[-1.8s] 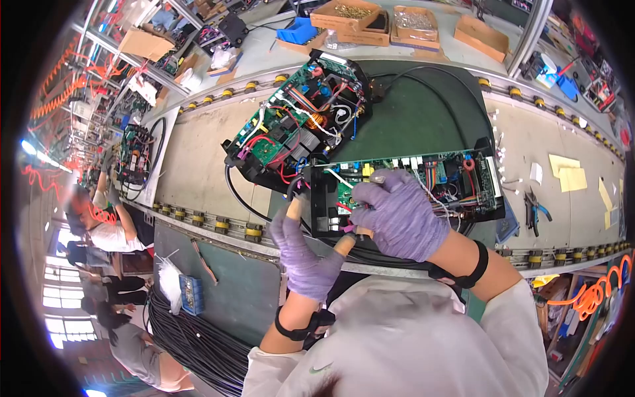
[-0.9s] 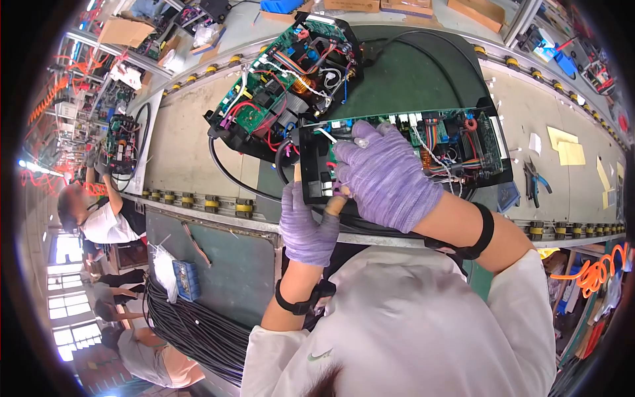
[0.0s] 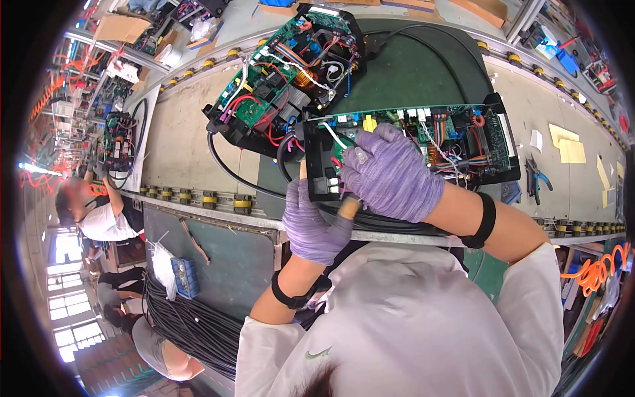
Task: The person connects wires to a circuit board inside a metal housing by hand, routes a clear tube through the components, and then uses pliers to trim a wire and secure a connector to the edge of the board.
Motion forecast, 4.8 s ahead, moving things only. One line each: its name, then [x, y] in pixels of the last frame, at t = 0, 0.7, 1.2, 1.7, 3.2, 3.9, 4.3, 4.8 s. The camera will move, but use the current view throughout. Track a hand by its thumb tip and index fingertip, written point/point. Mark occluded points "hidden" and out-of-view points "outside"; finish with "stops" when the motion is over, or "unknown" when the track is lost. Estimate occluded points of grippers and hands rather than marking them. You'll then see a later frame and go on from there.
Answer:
thick white wire: [337, 140] [349, 140] [329, 133] [326, 143] [329, 139] [329, 139] [329, 139] [340, 157]
left hand: [352, 198]/[314, 172] [342, 183]/[322, 159] [344, 166]/[344, 145] [342, 175]/[332, 161] [287, 144]/[281, 130] [284, 141]/[286, 130] [289, 135]/[293, 121] [284, 153]/[273, 133]
right hand: [355, 186]/[357, 176] [405, 167]/[405, 139] [372, 174]/[375, 152] [360, 168]/[356, 142] [347, 167]/[348, 124] [347, 155]/[346, 133] [347, 159]/[349, 143] [365, 171]/[366, 147]

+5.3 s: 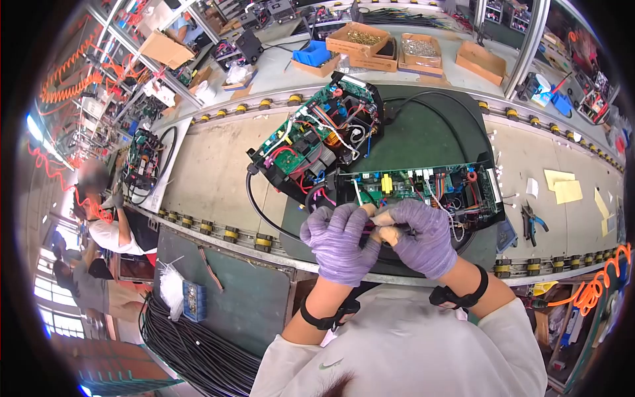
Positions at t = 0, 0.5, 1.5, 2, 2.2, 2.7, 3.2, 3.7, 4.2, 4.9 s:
left hand: [375, 234]/[369, 209] [371, 241]/[366, 236] [358, 240]/[342, 225] [360, 238]/[353, 233] [357, 240]/[350, 233] [375, 246]/[356, 238] [368, 249]/[359, 245] [362, 238]/[331, 223] stops
right hand: [380, 231]/[381, 220] [395, 231]/[388, 214] [373, 225]/[364, 215] [370, 226]/[366, 212] [386, 227]/[385, 201] [376, 237]/[372, 225] [379, 235]/[374, 224] [374, 233]/[379, 221] [367, 235]/[372, 222] [383, 231]/[377, 223]

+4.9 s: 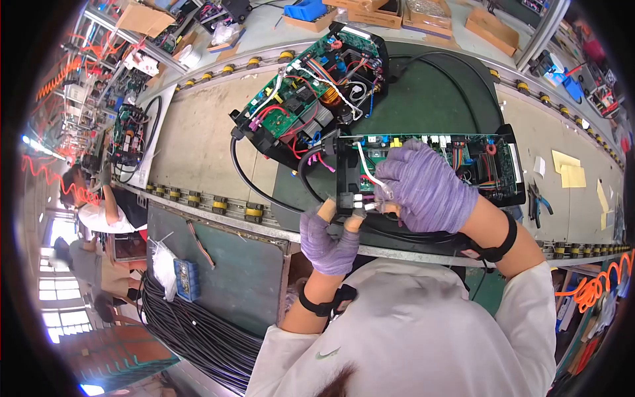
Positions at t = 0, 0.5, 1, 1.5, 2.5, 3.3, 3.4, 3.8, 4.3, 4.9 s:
short red wire with terminal: [365, 180] [365, 180] [365, 180] [381, 202] [368, 180] [362, 182] [363, 182] [366, 180] [366, 180] hidden
left hand: [362, 214]/[333, 198] [363, 214]/[333, 200] [363, 213]/[335, 200] [360, 210]/[347, 200] [371, 210]/[335, 184] [377, 208]/[339, 183] [378, 210]/[340, 183] [375, 211]/[339, 184] stops
right hand: [391, 207]/[385, 197] [386, 208]/[381, 195] [380, 214]/[379, 195] [385, 203]/[375, 193] [393, 201]/[385, 187] [394, 202]/[389, 193] [393, 202]/[388, 193] [391, 193]/[381, 179] [388, 201]/[383, 189] [388, 194]/[384, 190]

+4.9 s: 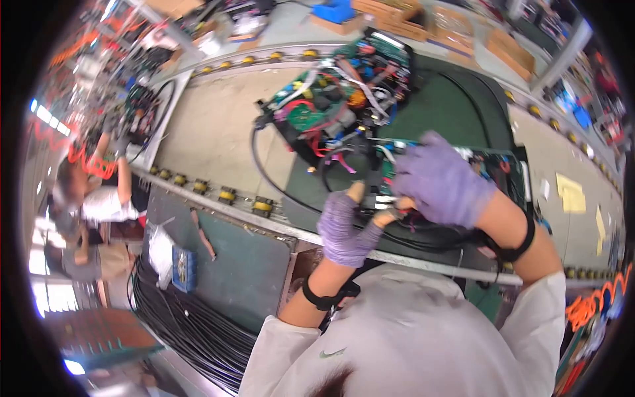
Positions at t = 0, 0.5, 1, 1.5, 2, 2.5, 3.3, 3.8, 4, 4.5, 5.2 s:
black housing with green circuit board: [451, 189] [433, 192] [438, 182] [445, 182] [432, 171] [467, 189] [441, 183] [446, 190] [448, 188] [447, 186] [442, 184]
left hand: [394, 213]/[362, 185] [395, 222]/[353, 183] [331, 174]/[320, 150] [341, 148]/[341, 137] [345, 144]/[336, 126] [389, 155]/[381, 134] [323, 184]/[295, 168] [323, 155]/[294, 139] [319, 149]/[303, 135] [326, 153]/[283, 128] [389, 252]/[359, 221]
right hand: [411, 199]/[407, 194] [397, 200]/[393, 195] [499, 177]/[516, 145] [518, 180]/[522, 142] [513, 179]/[521, 149] [529, 181]/[531, 168] [533, 185]/[534, 166] [533, 187]/[530, 170] [533, 188]/[528, 171] [530, 186]/[528, 168] [530, 193]/[531, 168]

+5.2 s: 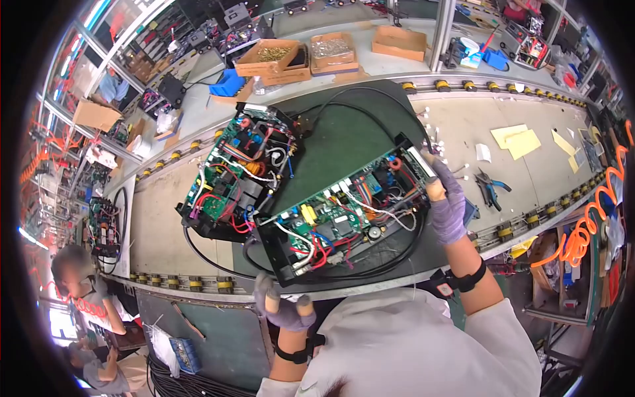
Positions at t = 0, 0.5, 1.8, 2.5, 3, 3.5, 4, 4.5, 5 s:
long red wire with pink terminal: [332, 248] [332, 248] [348, 254] [339, 245] [311, 270] [317, 266] [327, 271] [321, 252] [354, 246]
left hand: [304, 296]/[262, 281] [291, 262]/[260, 240] [381, 305]/[380, 291] [317, 263]/[299, 252] [329, 295]/[320, 285] [338, 302]/[330, 290] [345, 299]/[337, 281] [343, 261]/[334, 252] [340, 249]/[337, 251]
right hand: [429, 183]/[428, 155] [423, 210]/[439, 173] [409, 257]/[418, 235] [365, 253]/[363, 260] [351, 274]/[341, 258] [336, 298]/[331, 286] [366, 306]/[353, 297] [372, 268]/[364, 263] [377, 248]/[365, 239]

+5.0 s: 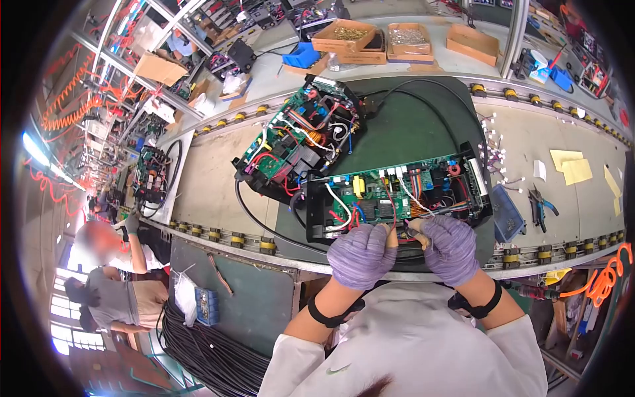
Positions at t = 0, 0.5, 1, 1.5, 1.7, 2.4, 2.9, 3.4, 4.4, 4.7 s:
black housing with green circuit board: [399, 199] [398, 198] [405, 201] [417, 201] [415, 197] [404, 200] [398, 199] stops
long red wire with pink terminal: [402, 229] [398, 230] [376, 252] stops
twisted wire harness with white connectors: hidden hidden hidden hidden [506, 181] [518, 169] [442, 206] [418, 228] [401, 194] [400, 192]
left hand: [389, 229]/[386, 229] [358, 215]/[322, 185] [343, 210]/[322, 190] [318, 209]/[317, 196] [318, 210]/[319, 198] [325, 212]/[324, 197] [411, 255]/[384, 212] [400, 237]/[387, 218] [333, 202]/[319, 172] [333, 202]/[325, 177]
right hand: [424, 236]/[415, 223] [413, 199]/[410, 193] [407, 269]/[403, 261] [533, 181]/[534, 178] [512, 181]/[514, 176] [531, 169]/[530, 168] [474, 218]/[472, 204] [436, 239]/[431, 221] [396, 194]/[405, 193] [394, 191]/[404, 189]

